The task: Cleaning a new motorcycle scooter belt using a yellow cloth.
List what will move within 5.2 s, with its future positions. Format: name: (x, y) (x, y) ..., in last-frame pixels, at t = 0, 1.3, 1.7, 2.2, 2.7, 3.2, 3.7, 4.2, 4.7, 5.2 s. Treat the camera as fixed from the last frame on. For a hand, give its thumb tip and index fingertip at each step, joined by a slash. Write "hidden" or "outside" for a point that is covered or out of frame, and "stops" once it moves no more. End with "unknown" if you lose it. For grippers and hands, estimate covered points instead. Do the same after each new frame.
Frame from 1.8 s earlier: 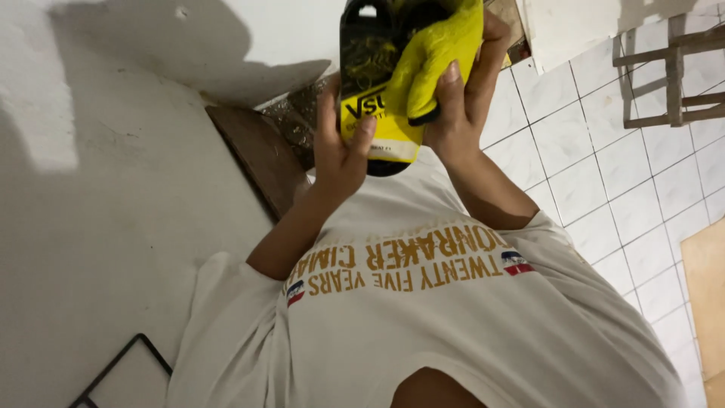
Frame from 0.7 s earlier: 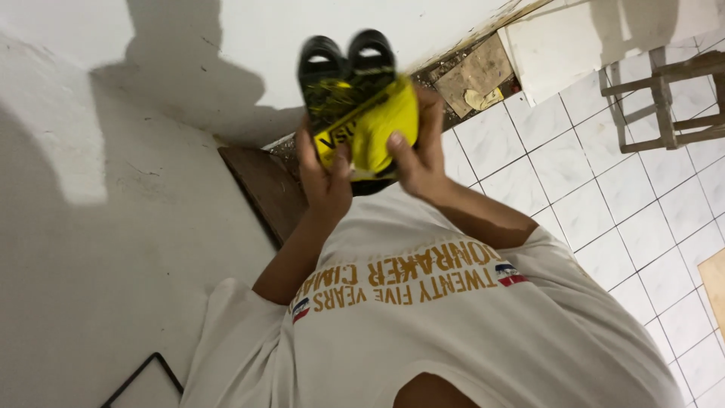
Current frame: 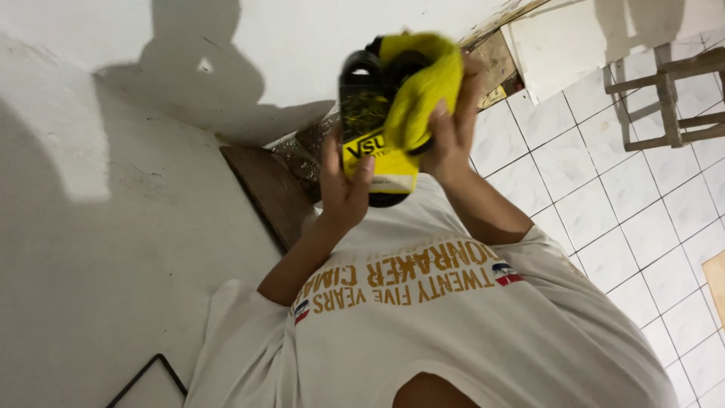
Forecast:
black scooter belt in yellow-black sleeve: (383, 127) (390, 135) (351, 116) (358, 118) (387, 134) (367, 119) (349, 114) (373, 132) (366, 123) (343, 113)
yellow microfiber cloth: (426, 88) (439, 103) (390, 162) (395, 153) (435, 99) (402, 129) (383, 160) (420, 95) (405, 123) (380, 164)
left hand: (365, 158)/(351, 122) (372, 161)/(353, 124) (338, 147)/(314, 116) (339, 150)/(322, 120) (373, 163)/(350, 125) (352, 154)/(332, 119) (334, 147)/(309, 117) (359, 160)/(338, 123) (353, 154)/(330, 121) (332, 146)/(306, 117)
right hand: (431, 111)/(443, 66) (450, 119)/(455, 75) (398, 167)/(401, 129) (409, 161)/(417, 123) (441, 121)/(466, 63) (404, 140)/(412, 95) (389, 165)/(396, 128) (427, 115)/(446, 66) (414, 132)/(424, 87) (386, 166)/(386, 128)

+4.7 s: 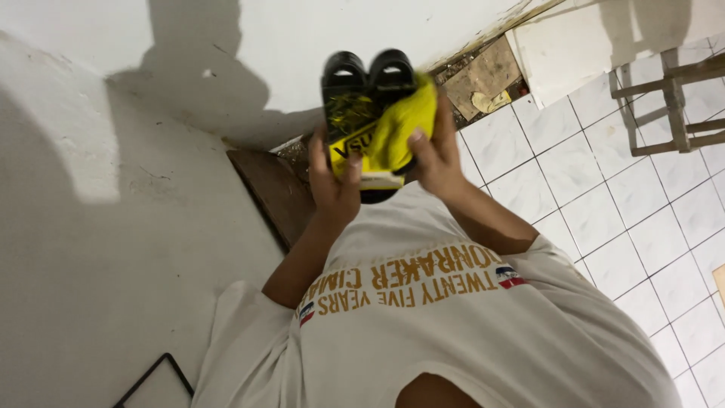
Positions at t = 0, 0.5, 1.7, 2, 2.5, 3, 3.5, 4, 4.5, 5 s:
black scooter belt in yellow-black sleeve: (367, 125) (344, 114) (365, 123) (334, 111) (328, 120) (383, 141) (328, 122) (326, 113) (323, 109) (361, 116)
yellow microfiber cloth: (406, 125) (380, 165) (397, 130) (378, 161) (374, 166) (433, 101) (376, 172) (384, 181) (425, 147) (422, 136)
left hand: (354, 155)/(332, 122) (333, 147)/(308, 118) (347, 157)/(325, 128) (326, 144)/(298, 117) (319, 154)/(293, 127) (370, 168)/(350, 130) (320, 157)/(294, 131) (315, 147)/(298, 125) (310, 141)/(297, 117) (346, 140)/(338, 117)
right hand: (414, 133)/(425, 89) (387, 167)/(387, 129) (405, 134)/(415, 90) (385, 161)/(385, 125) (380, 169)/(385, 123) (449, 110)/(459, 63) (380, 179)/(381, 148) (386, 189)/(391, 152) (449, 138)/(453, 105) (398, 174)/(434, 93)

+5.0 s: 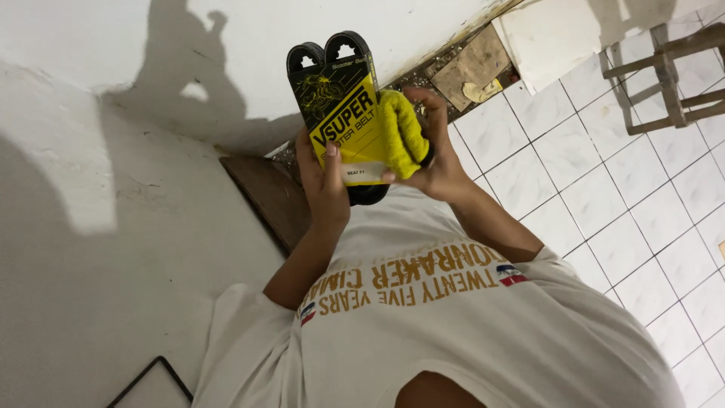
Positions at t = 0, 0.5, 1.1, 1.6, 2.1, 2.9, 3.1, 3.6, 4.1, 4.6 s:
black scooter belt in yellow-black sleeve: (341, 118) (336, 115) (340, 122) (351, 146) (374, 174) (351, 169) (358, 173) (373, 178) (375, 178) (395, 209)
yellow microfiber cloth: (402, 134) (371, 153) (381, 148) (389, 178) (464, 154) (476, 155) (476, 155) (473, 142) (473, 157) (427, 160)
left hand: (328, 143)/(319, 121) (317, 139)/(338, 127) (323, 145)/(331, 124) (330, 154)/(331, 131) (359, 180)/(345, 139) (323, 177)/(310, 137) (335, 179)/(323, 140) (347, 183)/(333, 144) (353, 182)/(340, 144) (373, 202)/(370, 159)
right hand: (382, 173)/(410, 89) (369, 177)/(371, 140) (361, 170)/(369, 127) (387, 192)/(389, 173) (442, 163)/(432, 119) (473, 159)/(448, 133) (458, 160)/(442, 128) (443, 148)/(438, 113) (461, 167)/(438, 137) (422, 170)/(399, 129)

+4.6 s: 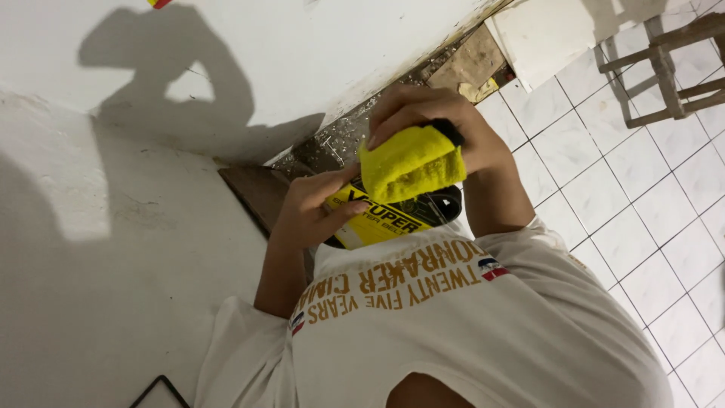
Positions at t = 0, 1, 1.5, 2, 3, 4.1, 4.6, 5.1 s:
black scooter belt in yellow-black sleeve: (385, 212) (356, 174) (287, 135) (308, 136) (335, 142) (325, 138) (317, 125) (316, 124)
yellow microfiber cloth: (412, 162) (443, 142) (356, 190) (367, 183) (397, 121) (356, 173) (343, 149) (340, 148)
left hand: (363, 205)/(359, 163) (332, 180)/(318, 145) (269, 161)/(264, 135) (295, 157)/(293, 136) (322, 161)/(300, 132) (303, 160)/(324, 128) (312, 165)/(325, 148) (324, 193)/(325, 165)
right hand: (407, 173)/(383, 132) (446, 151)/(419, 130) (350, 206)/(356, 180) (356, 198)/(370, 163) (363, 144)/(387, 97) (354, 186)/(364, 149) (336, 185)/(329, 160) (338, 175)/(322, 160)

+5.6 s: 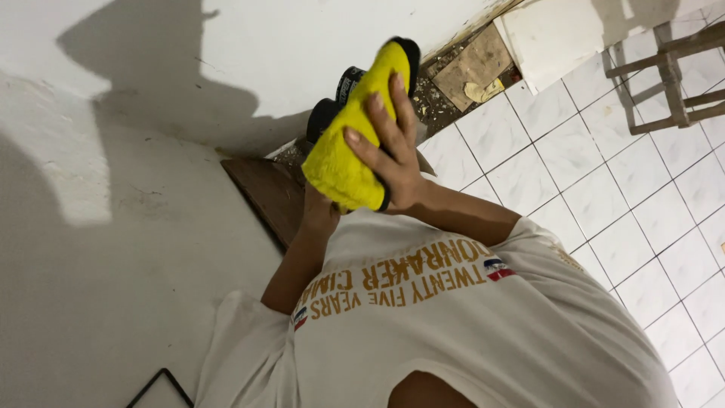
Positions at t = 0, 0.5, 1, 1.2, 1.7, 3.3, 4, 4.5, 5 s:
black scooter belt in yellow-black sleeve: (330, 117) (331, 115) (330, 123) (322, 123) (340, 121) (275, 117) (283, 118) (305, 128) (289, 122)
yellow microfiber cloth: (359, 130) (357, 132) (362, 118) (355, 137) (369, 123) (328, 166) (396, 111) (340, 154) (353, 190)
left hand: (329, 186)/(338, 160) (329, 183)/(340, 166) (324, 180)/(339, 156) (317, 176)/(331, 155) (331, 180)/(346, 149) (256, 162)/(294, 132) (248, 153)/(289, 110) (283, 141)/(312, 121) (261, 146)/(274, 127)
right hand: (333, 194)/(340, 139) (331, 178)/(346, 130) (337, 163)/(350, 118) (334, 180)/(342, 146) (329, 193)/(362, 127) (339, 198)/(318, 187) (403, 125)/(396, 101) (354, 190)/(345, 152) (360, 209)/(345, 194)

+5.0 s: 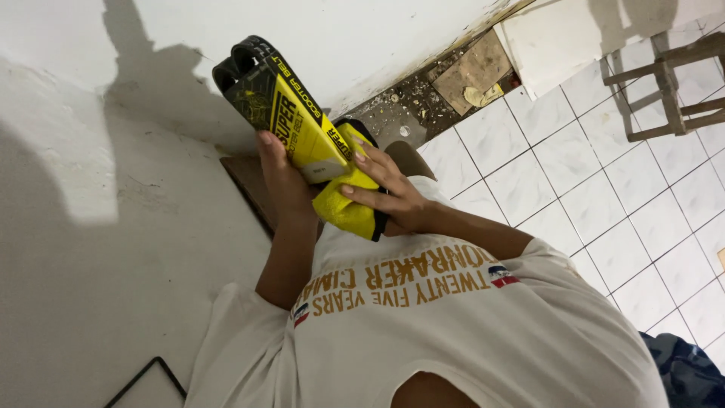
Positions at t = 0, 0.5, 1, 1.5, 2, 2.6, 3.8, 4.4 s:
black scooter belt in yellow-black sleeve: (288, 116) (338, 145) (344, 146) (350, 159) (382, 182) (374, 187) (331, 142) (359, 140)
yellow microfiber cloth: (352, 187) (407, 134) (390, 136) (414, 132) (443, 99) (412, 155) (363, 106) (410, 121)
left hand: (259, 139)/(272, 121) (302, 145)/(313, 113) (315, 152)/(309, 122) (332, 161)/(322, 124) (354, 177)/(352, 141) (355, 177)/(350, 147) (301, 143)/(312, 121) (329, 150)/(324, 126)
right hand: (359, 206)/(344, 191) (386, 171)/(407, 137) (394, 168)/(402, 110) (449, 152)/(401, 129) (454, 121)/(420, 96) (447, 162)/(404, 148) (368, 147)/(369, 105) (389, 143)/(405, 101)

